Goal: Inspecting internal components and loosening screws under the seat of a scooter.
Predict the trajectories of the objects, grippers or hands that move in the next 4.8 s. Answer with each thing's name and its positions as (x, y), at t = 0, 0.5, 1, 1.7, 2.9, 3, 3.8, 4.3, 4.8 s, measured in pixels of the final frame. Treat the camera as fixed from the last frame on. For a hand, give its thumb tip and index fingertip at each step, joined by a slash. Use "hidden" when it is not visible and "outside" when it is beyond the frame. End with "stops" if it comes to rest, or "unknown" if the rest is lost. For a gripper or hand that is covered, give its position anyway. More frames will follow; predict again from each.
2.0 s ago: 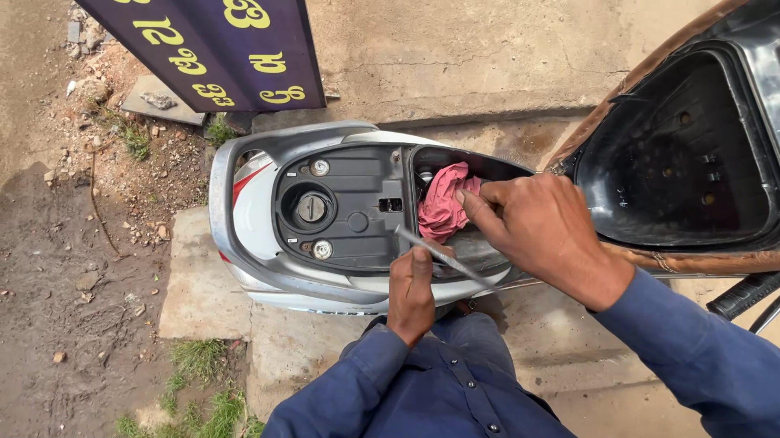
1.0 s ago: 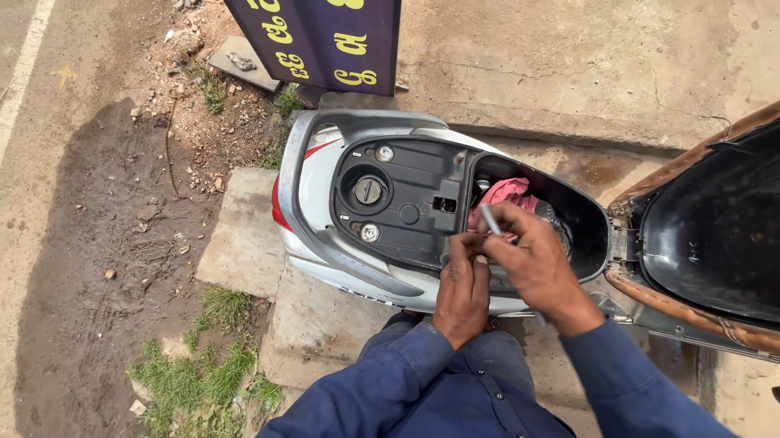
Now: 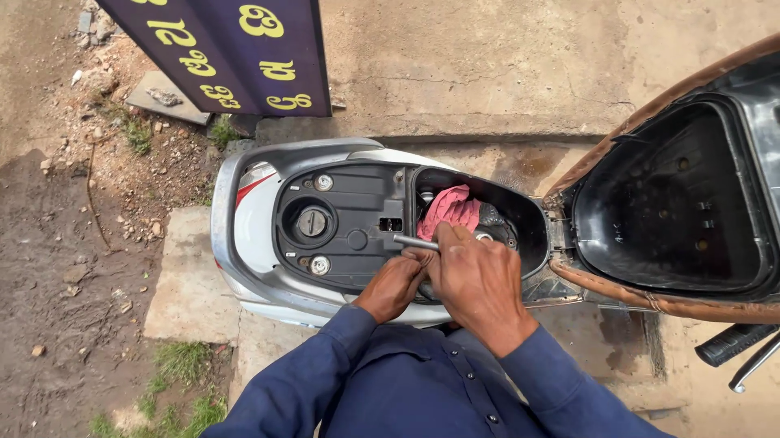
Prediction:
metal T-handle socket wrench: (427, 245) (459, 253) (422, 129) (399, 122) (425, 114) (405, 97) (407, 100) (412, 91) (426, 72)
left hand: (426, 274)/(424, 277) (434, 280)/(439, 272) (429, 157)/(432, 146) (402, 149)/(411, 144) (411, 142)/(419, 126) (422, 135)/(423, 123) (421, 98)/(419, 100) (431, 102)/(418, 80) (415, 83)/(426, 80)
right hand: (417, 250)/(444, 248) (429, 260)/(435, 273) (447, 135)/(447, 126) (425, 113)/(419, 111) (418, 62)/(450, 58) (409, 93)/(443, 95) (416, 58)/(454, 50) (425, 43)/(448, 61) (422, 64)/(449, 65)

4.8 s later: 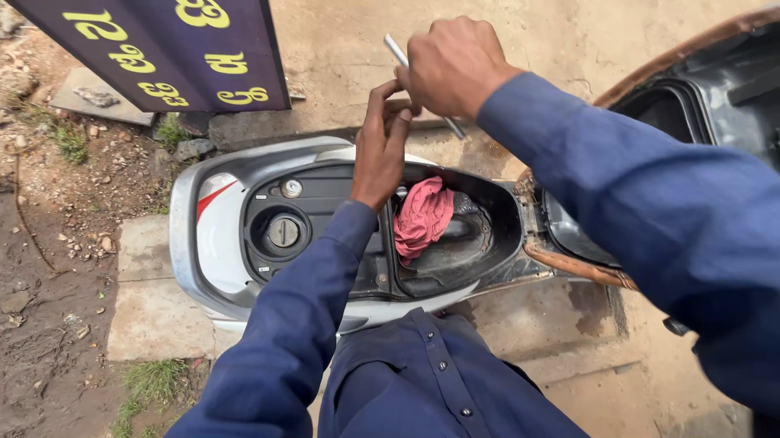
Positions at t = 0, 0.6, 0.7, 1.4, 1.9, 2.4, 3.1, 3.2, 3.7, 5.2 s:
metal T-handle socket wrench: (412, 85) (416, 97) (408, 103) (416, 99) (406, 103) (413, 90) (420, 93) (428, 97) (429, 99) (443, 103)
left hand: (402, 99)/(412, 93) (400, 58)/(403, 97) (407, 73)/(416, 100) (396, 49)/(406, 89) (424, 123)/(395, 84) (407, 58)/(414, 97) (383, 33)/(408, 88) (412, 42)/(418, 96) (435, 109)/(409, 81) (456, 123)/(432, 84)
right hand: (406, 77)/(436, 75) (422, 105)/(414, 53) (410, 117)/(421, 61) (416, 92)/(414, 62) (390, 41)/(418, 93) (406, 113)/(429, 64) (430, 111)/(472, 112) (440, 99)/(450, 71) (417, 43)/(438, 91) (434, 55)/(465, 79)

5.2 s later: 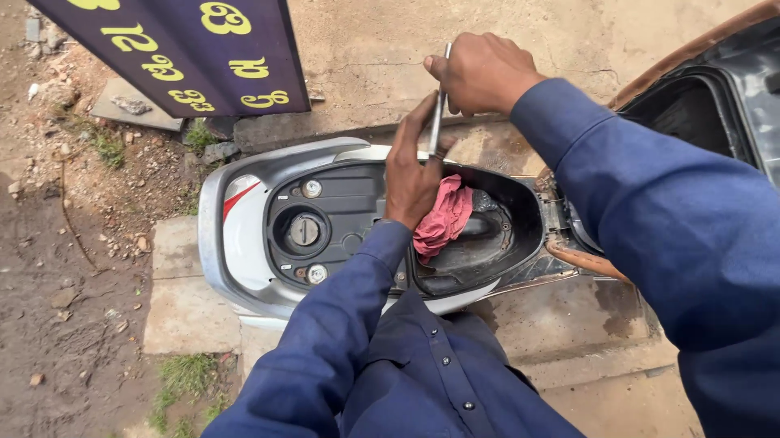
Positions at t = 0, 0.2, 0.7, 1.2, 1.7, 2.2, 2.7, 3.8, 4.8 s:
metal T-handle socket wrench: (439, 112) (422, 117) (434, 107) (428, 124) (413, 108) (438, 116) (436, 108) (426, 122) (389, 112)
left hand: (450, 132)/(426, 94) (400, 80)/(426, 106) (429, 119)/(417, 91) (434, 91)/(442, 119) (387, 65)/(416, 101) (426, 116)/(427, 107) (415, 66)/(419, 113) (418, 75)/(430, 110) (421, 116)/(424, 112)
right hand: (429, 65)/(461, 87) (430, 82)/(462, 74) (430, 74)/(455, 107) (435, 114)/(456, 88) (419, 59)/(445, 57) (419, 70)/(452, 85) (447, 145)/(455, 86) (436, 107)/(451, 85) (392, 127)/(438, 122)

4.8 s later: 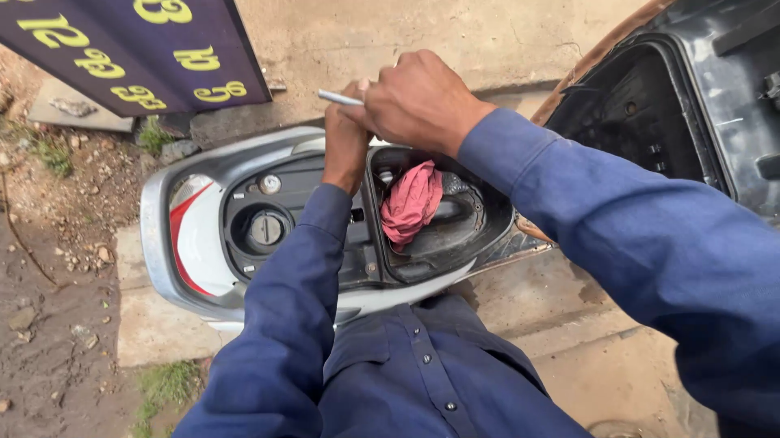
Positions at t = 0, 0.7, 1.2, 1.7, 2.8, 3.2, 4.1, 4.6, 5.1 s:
metal T-handle socket wrench: (353, 102) (377, 119) (367, 114) (366, 117) (383, 109) (373, 106) (381, 59) (347, 115) (357, 145)
left hand: (389, 104)/(393, 100) (358, 60)/(376, 99) (395, 132)/(363, 92) (394, 94)/(405, 103) (407, 124)/(387, 89) (389, 116)/(375, 73) (353, 86)/(318, 53) (331, 90)/(332, 95) (264, 61)/(306, 86)
right hand: (357, 120)/(406, 111) (361, 84)/(400, 83) (354, 71)/(374, 115) (373, 119)/(414, 96) (372, 61)/(419, 104) (380, 111)/(423, 84) (364, 87)/(364, 87) (333, 96)/(355, 95) (327, 94)/(375, 109)

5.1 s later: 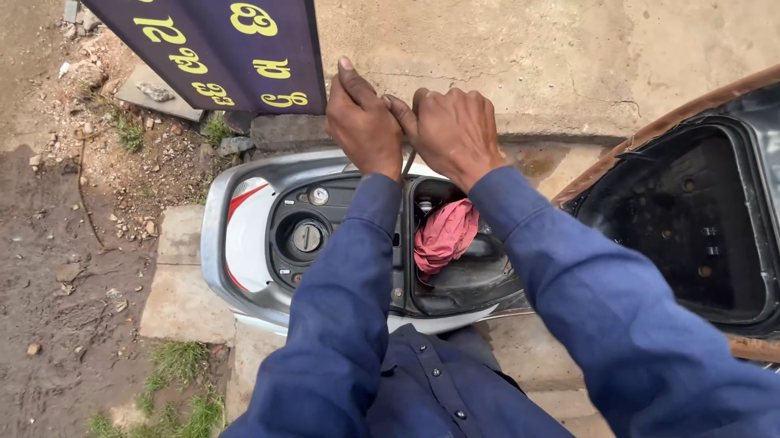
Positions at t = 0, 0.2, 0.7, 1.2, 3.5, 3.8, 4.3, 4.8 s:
metal T-handle socket wrench: (407, 158) (420, 133) (642, 247) (624, 281) (524, 340) stops
pink cloth: (445, 236) (445, 236) (439, 217) (514, 268) (439, 234) stops
left hand: (338, 69)/(369, 96) (363, 75)/(386, 110) (452, 254)/(452, 232) (538, 276)/(529, 277) (496, 223)/(496, 229) (500, 223)/(500, 228) stops
right hand: (387, 107)/(429, 126) (418, 142)/(443, 130) (710, 252)/(708, 277) (702, 295)/(696, 303) (571, 405)/(557, 398) stops

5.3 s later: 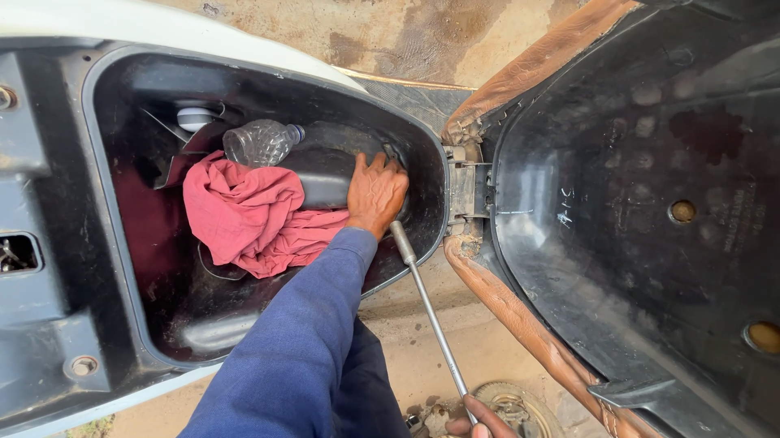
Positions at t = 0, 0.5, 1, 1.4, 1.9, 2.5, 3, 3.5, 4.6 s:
metal T-handle socket wrench: (434, 324) (444, 265) (398, 224) (369, 243) (341, 205) (337, 218) (342, 242) (365, 231) (363, 220)
left hand: (396, 178)/(394, 179) (372, 218)/(375, 196) (360, 271)/(357, 261) (403, 232)/(378, 207) (395, 206)/(387, 190) (389, 197)/(380, 186) (370, 212)/(362, 203) (374, 209)/(365, 196) (351, 204)/(362, 187)
right hand: (480, 418)/(471, 399) (484, 299)/(482, 262) (431, 205)/(427, 199) (371, 234)/(381, 223) (338, 214)/(355, 195) (336, 232)/(376, 201) (338, 244)/(387, 213) (336, 210)/(347, 178) (328, 226)/(359, 199)

